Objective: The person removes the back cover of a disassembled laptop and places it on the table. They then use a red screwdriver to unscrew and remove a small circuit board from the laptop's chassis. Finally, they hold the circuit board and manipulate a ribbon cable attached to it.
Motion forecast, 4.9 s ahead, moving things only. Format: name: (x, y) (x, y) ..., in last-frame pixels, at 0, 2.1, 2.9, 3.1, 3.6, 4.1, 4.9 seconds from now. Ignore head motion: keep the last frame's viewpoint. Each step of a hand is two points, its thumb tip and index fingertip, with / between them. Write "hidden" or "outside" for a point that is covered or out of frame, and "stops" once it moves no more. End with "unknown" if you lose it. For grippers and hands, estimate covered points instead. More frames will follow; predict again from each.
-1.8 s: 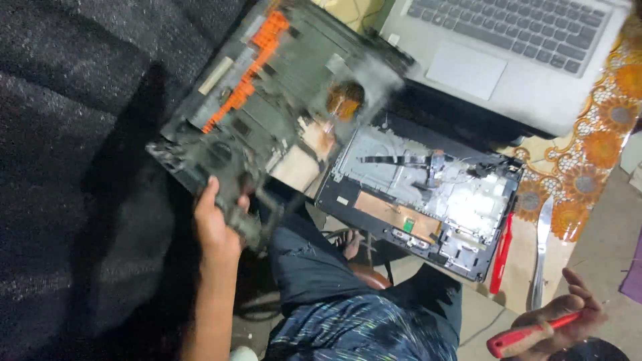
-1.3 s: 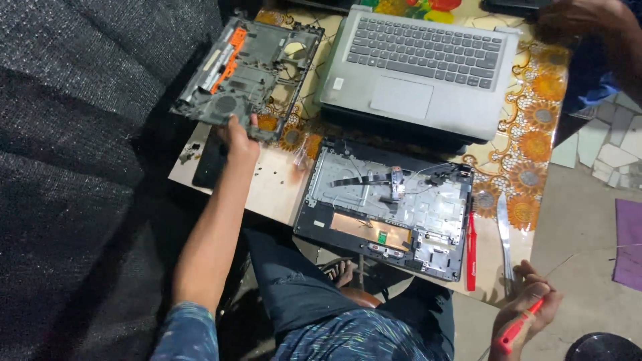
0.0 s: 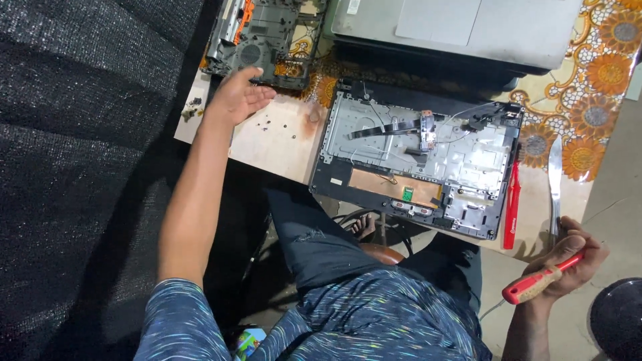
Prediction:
grey laptop bottom cover with orange latch: (266, 35) (186, 148) (382, 264) (392, 260) (391, 230) (388, 222) (388, 222)
red screwdriver with tan grip: (544, 278) (572, 180) outside (618, 218) (530, 247) (554, 246) (565, 256)
left hand: (261, 72)/(258, 73) (150, 191)/(154, 171) (290, 257)/(307, 249) (302, 249)/(321, 241) (296, 221)/(312, 212) (281, 158)/(282, 150) (286, 133)/(287, 130)
right hand: (580, 237)/(572, 240) (557, 206)/(540, 213) (599, 192)/(604, 190) (572, 243)/(579, 245) (508, 271)/(517, 266) (541, 262)/(542, 252) (509, 263)/(516, 257)

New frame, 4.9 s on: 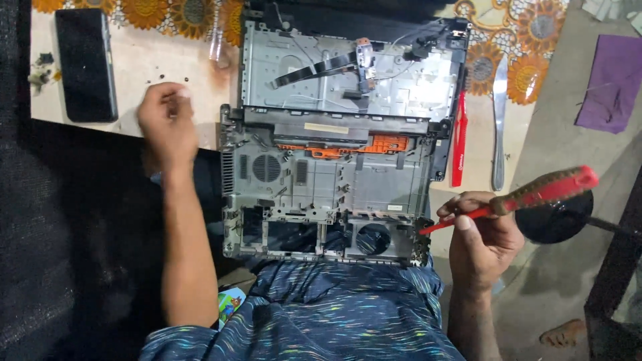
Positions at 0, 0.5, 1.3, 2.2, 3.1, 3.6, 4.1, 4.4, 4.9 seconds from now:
red screwdriver with tan grip: (512, 203) (482, 238) (453, 259) (455, 244) (438, 213) (434, 216) (434, 218) (419, 231) (407, 236)
small screw: hidden hidden (356, 208) (363, 210) (350, 190) (346, 192) (347, 194) (343, 187) (342, 185)
left hand: (183, 96)/(182, 91) (326, 198)/(332, 195) (348, 211)/(355, 205) (355, 213)/(361, 207) (340, 195)/(346, 187) (340, 197)/(343, 185) (343, 202)/(343, 190) (340, 197)/(336, 185) (339, 194)/(337, 184)
right hand: (458, 218)/(464, 209) (429, 230)/(475, 216) (416, 244)/(445, 238) (412, 234)/(444, 212) (455, 226)/(522, 220) (451, 232)/(521, 230) (450, 232)/(522, 235) (491, 267)/(433, 224) (461, 264)/(423, 229)

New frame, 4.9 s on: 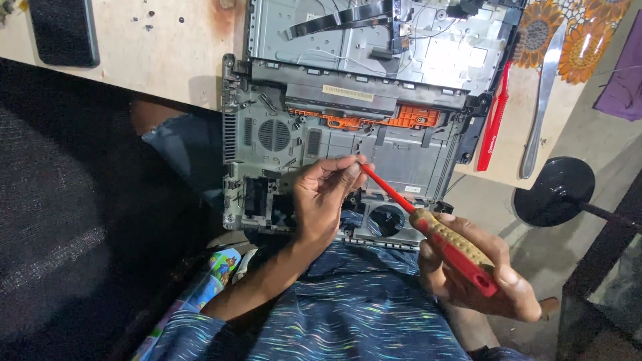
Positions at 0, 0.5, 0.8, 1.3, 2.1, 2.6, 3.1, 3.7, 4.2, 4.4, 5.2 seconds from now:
red screwdriver with tan grip: (429, 226) (457, 209) (488, 197) (495, 177) (492, 141) (479, 119) (476, 129) (471, 135) (479, 137) (478, 134) (482, 138)
small screw: (359, 162) (389, 146) (422, 129) (428, 124) (424, 119) (423, 119) hidden hidden hidden hidden hidden
left hand: (355, 172)/(354, 160) (377, 165)/(382, 146) (411, 156)/(420, 127) (422, 152)/(428, 116) (423, 166)/(419, 107) (423, 181)/(419, 119) (423, 177)/(432, 154) stops
right hand: (490, 264)/(447, 219) (455, 223)/(532, 258) (482, 205)/(566, 249) (489, 179)/(566, 211) (503, 140)/(566, 150) (495, 119)/(554, 119) (493, 133)/(546, 139) (520, 159)/(542, 138) (532, 138)/(552, 153) (533, 151)/(553, 160) (519, 151)/(534, 154)

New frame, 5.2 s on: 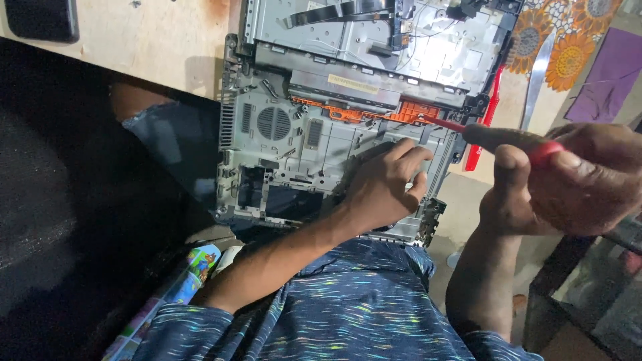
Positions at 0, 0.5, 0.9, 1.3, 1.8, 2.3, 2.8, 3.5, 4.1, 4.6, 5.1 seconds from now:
red screwdriver with tan grip: (487, 137) (480, 135) (472, 135) (479, 137) (472, 133) (467, 137) (471, 123) (472, 124) (476, 125) (478, 130) (487, 133)
right hand: (522, 151)/(536, 154) (532, 159)/(555, 154) (511, 138)/(535, 155) (502, 137)/(557, 189) (518, 149)/(536, 138) (511, 141)/(527, 149) (518, 125)/(538, 139) (519, 124)/(554, 131) (496, 125)/(558, 134) (501, 116)/(556, 148) (511, 113)/(567, 143)

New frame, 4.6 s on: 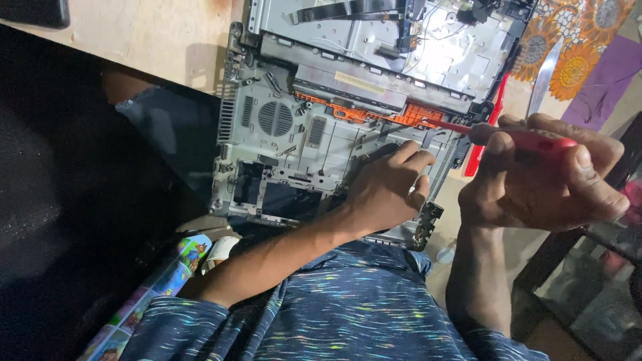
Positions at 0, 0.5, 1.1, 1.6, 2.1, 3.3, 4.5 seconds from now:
red screwdriver with tan grip: (492, 136) (501, 139) (497, 155) (496, 153) (505, 164) (294, 138) outside
left hand: (422, 177)/(430, 162) (425, 180)/(430, 165) (422, 180)/(430, 165) (422, 179)/(431, 166) (423, 180)/(430, 166) (315, 176)/(336, 169) (193, 24)/outside
right hand: (515, 123)/(575, 161) (527, 121)/(585, 156) (509, 149)/(571, 193) (519, 142)/(577, 186) (529, 166)/(589, 200) (457, 200)/(473, 196) (482, 166)/(495, 173)

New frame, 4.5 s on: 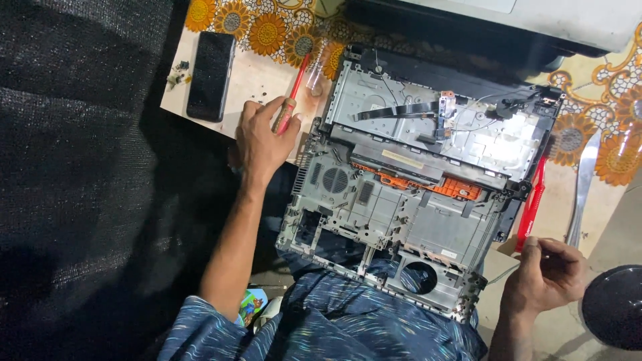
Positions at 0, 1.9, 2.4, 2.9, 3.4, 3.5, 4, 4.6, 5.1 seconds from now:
grey laptop bottom cover with orange latch: (389, 219) (389, 219) (389, 219) (389, 219) (389, 219) (389, 219) (398, 210) (386, 247) (388, 246)
right hand: (534, 237)/(548, 244) (537, 229)/(545, 237) (531, 235)/(539, 238) (531, 235)/(539, 240) (549, 261)/(558, 267) (534, 272)/(541, 276) (479, 286)/(492, 266) (461, 321)/(478, 311) (468, 314)/(479, 307)

